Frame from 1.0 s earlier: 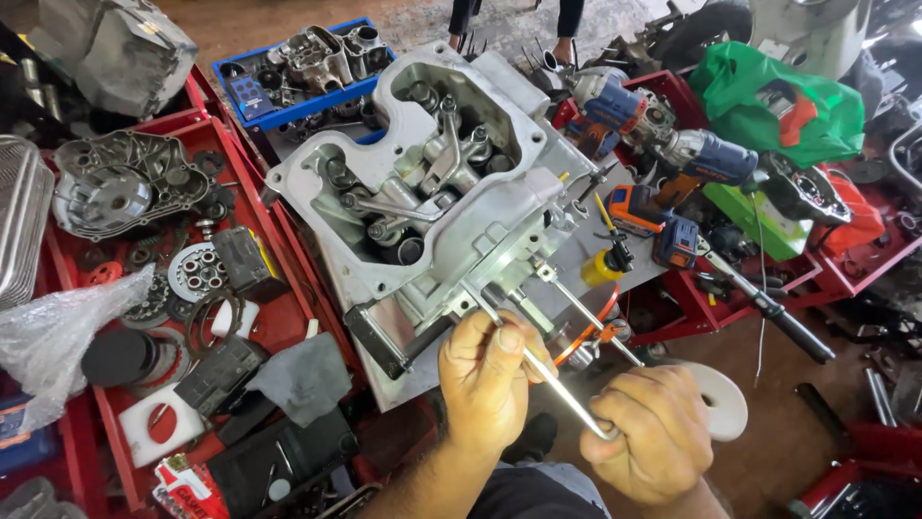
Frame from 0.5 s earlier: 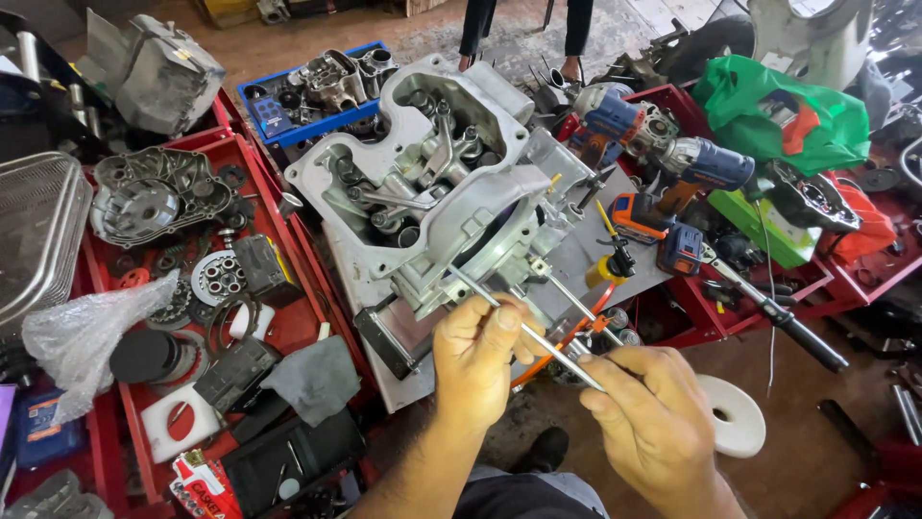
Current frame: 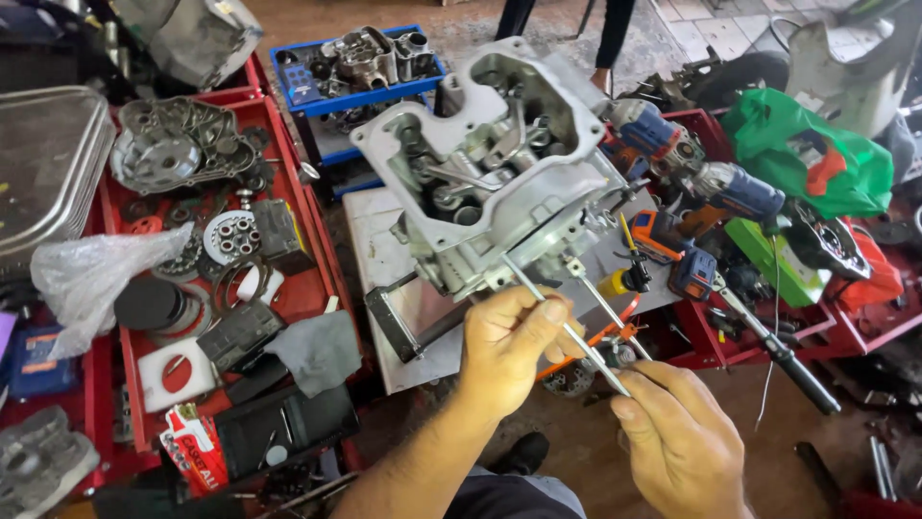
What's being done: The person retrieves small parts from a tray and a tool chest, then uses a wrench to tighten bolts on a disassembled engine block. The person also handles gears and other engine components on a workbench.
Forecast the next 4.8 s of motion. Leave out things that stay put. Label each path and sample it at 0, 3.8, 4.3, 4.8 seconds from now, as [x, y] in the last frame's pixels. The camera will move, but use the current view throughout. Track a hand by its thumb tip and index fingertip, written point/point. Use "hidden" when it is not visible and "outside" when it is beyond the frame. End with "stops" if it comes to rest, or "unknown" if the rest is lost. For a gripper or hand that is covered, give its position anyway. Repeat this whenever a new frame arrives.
long silver hex key: [571, 332] [577, 292] [593, 296] [632, 287]
left hand: [557, 304]/[567, 310] [586, 300]/[592, 291] [594, 292]/[599, 274] [591, 299]/[603, 269]

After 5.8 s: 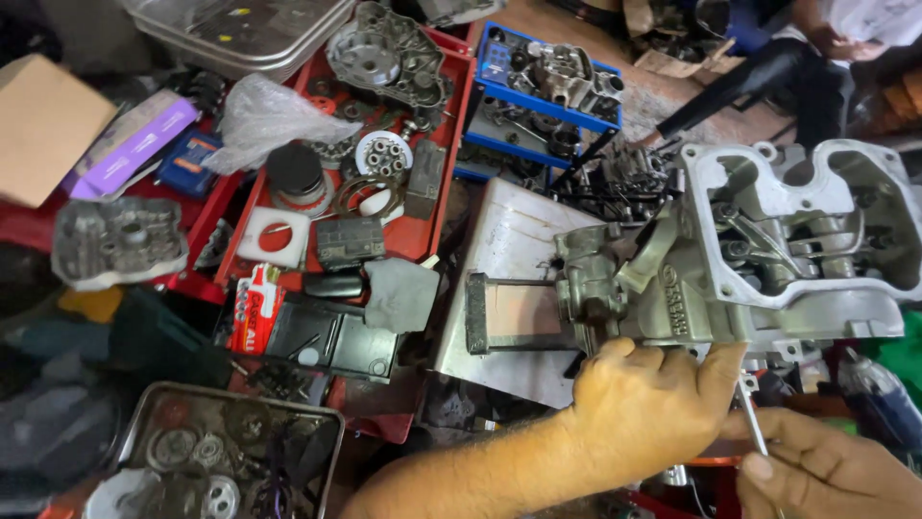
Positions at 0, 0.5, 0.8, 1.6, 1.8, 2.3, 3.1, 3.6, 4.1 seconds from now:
long silver hex key: [755, 428] [721, 459] [714, 465] outside outside outside [802, 505] [784, 497] [784, 483]
left hand: [761, 417]/[725, 333] [749, 362]/[745, 332] [760, 361]/[740, 324] [745, 317]/[730, 324] [742, 312]/[721, 334] [665, 288]/[657, 328] [685, 289]/[695, 331] [693, 307]/[693, 328] [727, 320]/[723, 334]
right hand: [747, 476]/[700, 435] [705, 448]/[689, 425] [710, 442]/[698, 431] outside outside outside/[854, 518] outside/[789, 498] [787, 512]/[771, 493] [784, 491]/[772, 471]

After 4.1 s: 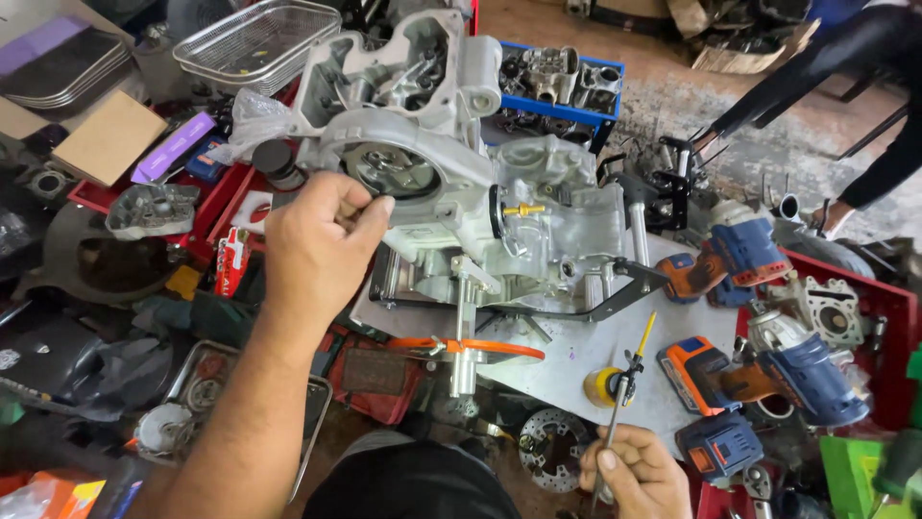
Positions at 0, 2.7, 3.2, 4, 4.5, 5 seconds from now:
long silver hex key: [608, 441] hidden hidden outside outside outside

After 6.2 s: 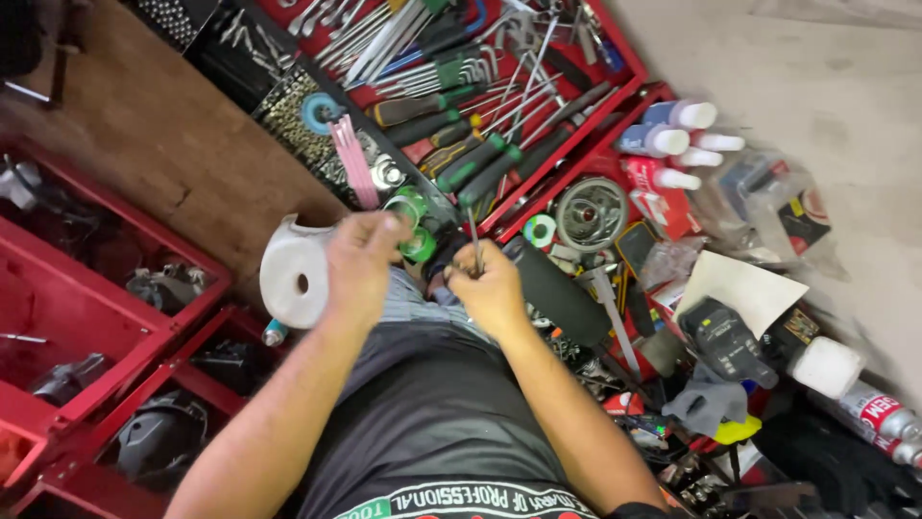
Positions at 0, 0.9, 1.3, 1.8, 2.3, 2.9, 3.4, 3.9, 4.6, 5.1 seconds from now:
long silver hex key: [474, 245] [468, 263] [448, 275] [453, 325] [377, 398] outside outside outside outside outside
left hand: [398, 224]/[401, 223] [316, 171]/[319, 168] [309, 227]/[314, 221] [339, 396]/[354, 400] outside outside outside outside outside outside
right hand: [450, 273]/[457, 263] [453, 282]/[459, 271] [447, 300]/[448, 286] [467, 347]/[463, 333] [397, 406]/[391, 396] outside outside outside outside outside

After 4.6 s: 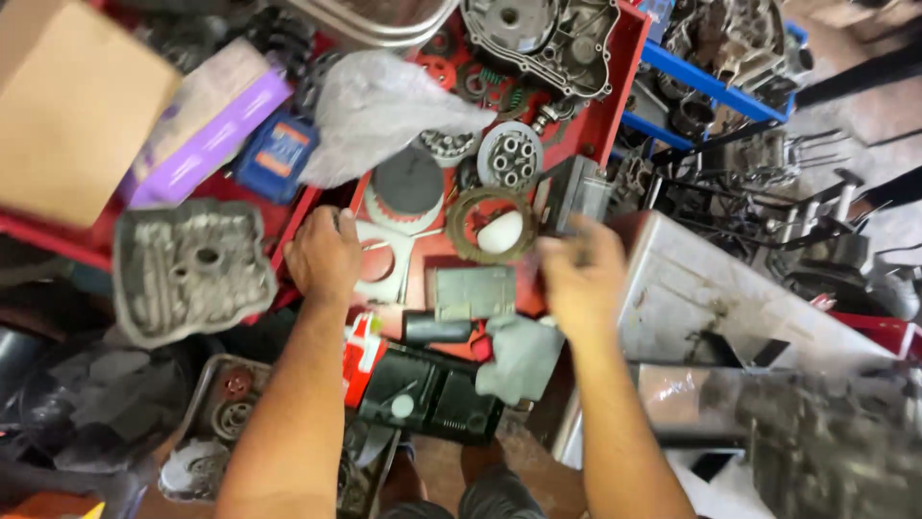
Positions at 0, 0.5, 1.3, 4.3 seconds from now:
long silver hex key: [452, 317] [402, 194] [374, 183] [549, 27]
bubble wrap sheet: [377, 112] [395, 140] [383, 158] [387, 187]
left hand: [346, 210]/[335, 217] [349, 207]/[343, 217] [338, 239]/[332, 248] [342, 277]/[334, 282]
right hand: [550, 240]/[568, 220] [418, 238]/[422, 162] [411, 182]/[417, 194] [576, 10]/[559, 9]

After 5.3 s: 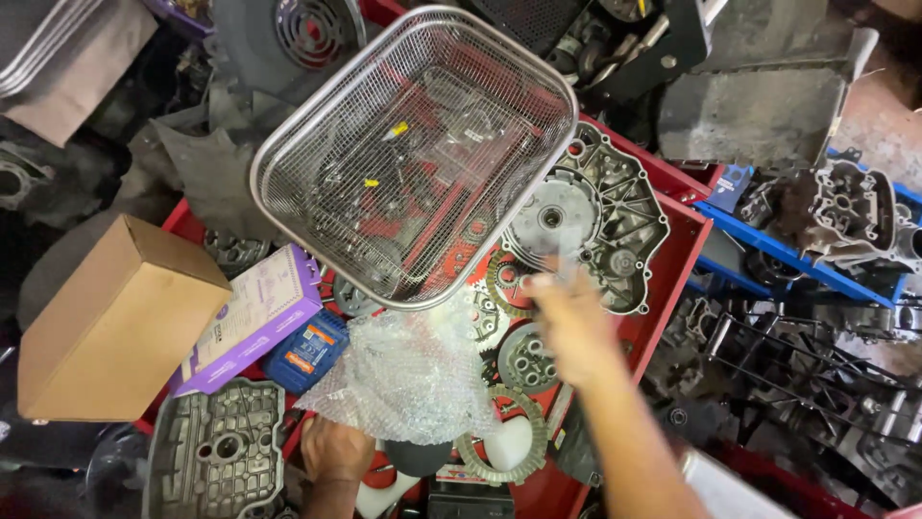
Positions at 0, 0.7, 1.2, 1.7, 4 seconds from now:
long silver hex key: [568, 257] hidden hidden [506, 137] [526, 384]
wire mesh basket: [415, 159] [405, 122] [422, 13] [460, 59] [460, 59]
engine side cover with clutch basket: [588, 223] [588, 223] [588, 223] [588, 223] [402, 346]
right hand: [545, 273]/[552, 257] [437, 273]/[448, 265] [460, 133]/[465, 138] [489, 156]/[505, 151] [495, 459]/[485, 422]

